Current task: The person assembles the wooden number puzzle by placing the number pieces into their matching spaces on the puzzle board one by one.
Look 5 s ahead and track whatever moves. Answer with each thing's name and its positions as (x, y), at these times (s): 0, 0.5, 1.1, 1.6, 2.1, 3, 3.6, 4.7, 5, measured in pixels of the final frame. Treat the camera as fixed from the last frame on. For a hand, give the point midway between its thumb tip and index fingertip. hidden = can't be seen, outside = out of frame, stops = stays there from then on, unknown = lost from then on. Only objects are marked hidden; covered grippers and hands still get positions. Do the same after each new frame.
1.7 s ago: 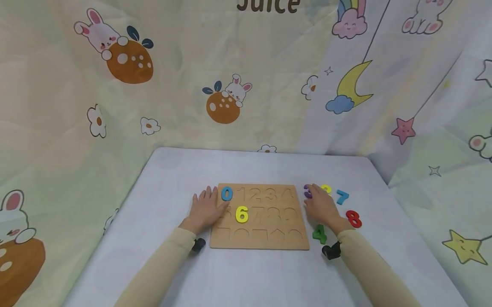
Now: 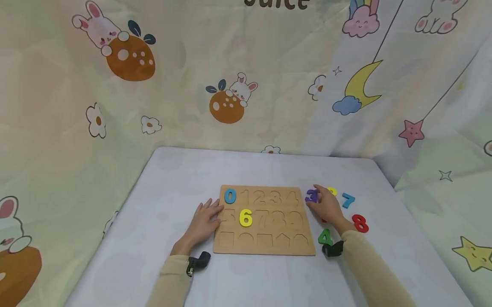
purple number 3 piece: (312, 196) (296, 198) (284, 199) (277, 198) stops
right hand: (313, 194) (299, 195) (287, 196) (279, 195) (278, 195) (278, 197) (286, 199) (329, 214) (330, 215)

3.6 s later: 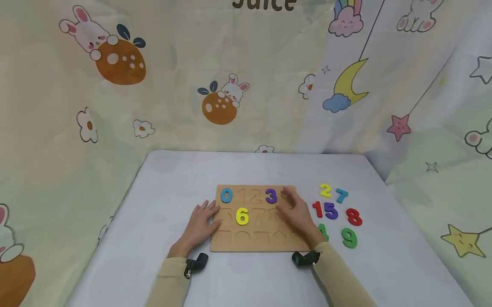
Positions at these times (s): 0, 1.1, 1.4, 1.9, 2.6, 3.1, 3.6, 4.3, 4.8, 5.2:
purple number 5 piece: (331, 211) (331, 211) (331, 211) (331, 211) (324, 207) (299, 209) (282, 210) (257, 215) (243, 218) (236, 215)
right hand: (282, 197) (324, 210) (324, 211) (333, 211) (326, 208) (301, 209) (283, 209) (257, 215) (243, 219) (236, 216)

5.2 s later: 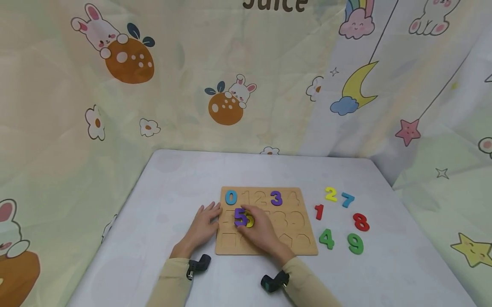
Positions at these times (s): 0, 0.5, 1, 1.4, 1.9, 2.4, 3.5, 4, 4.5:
purple number 5 piece: (241, 217) (234, 217) stops
right hand: (241, 218) (233, 217) (231, 217) (230, 217) (231, 216) (239, 216) (278, 213) (309, 201) (332, 198)

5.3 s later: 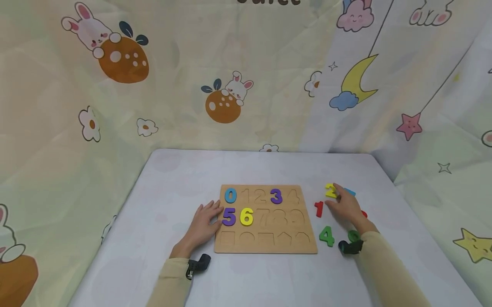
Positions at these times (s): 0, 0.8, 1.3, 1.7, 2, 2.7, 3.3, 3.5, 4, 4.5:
yellow number 2 piece: (331, 190) (329, 192) (331, 193) (322, 192) (314, 191) (295, 198) (277, 199) (274, 198) (267, 197) (267, 194)
right hand: (334, 193) (334, 192) (335, 192) (327, 191) (318, 191) (298, 196) (279, 197) (276, 197) (269, 196) (268, 192)

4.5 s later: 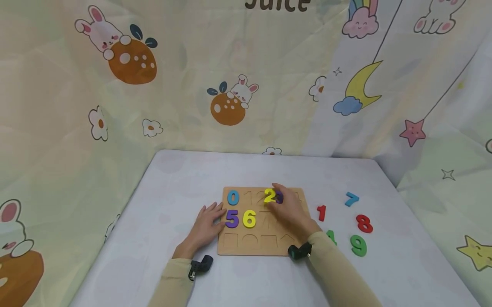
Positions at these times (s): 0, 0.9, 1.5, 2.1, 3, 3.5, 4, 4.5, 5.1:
right hand: (271, 195) (265, 195) (265, 196) (278, 195) (322, 207) (342, 214) (354, 209) (358, 209) (358, 204)

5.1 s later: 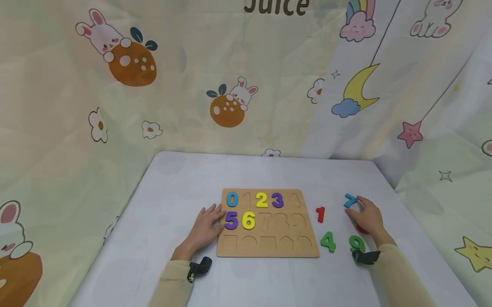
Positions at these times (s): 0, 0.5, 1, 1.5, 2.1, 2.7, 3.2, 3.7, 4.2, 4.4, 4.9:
blue number 7 piece: (351, 200) (350, 200) (350, 201) (334, 202) (308, 211) (296, 214) (283, 216) (272, 218) (265, 219) stops
right hand: (357, 205) (356, 203) (354, 202) (338, 204) (313, 213) (300, 214) (288, 216) (276, 219) (269, 220) stops

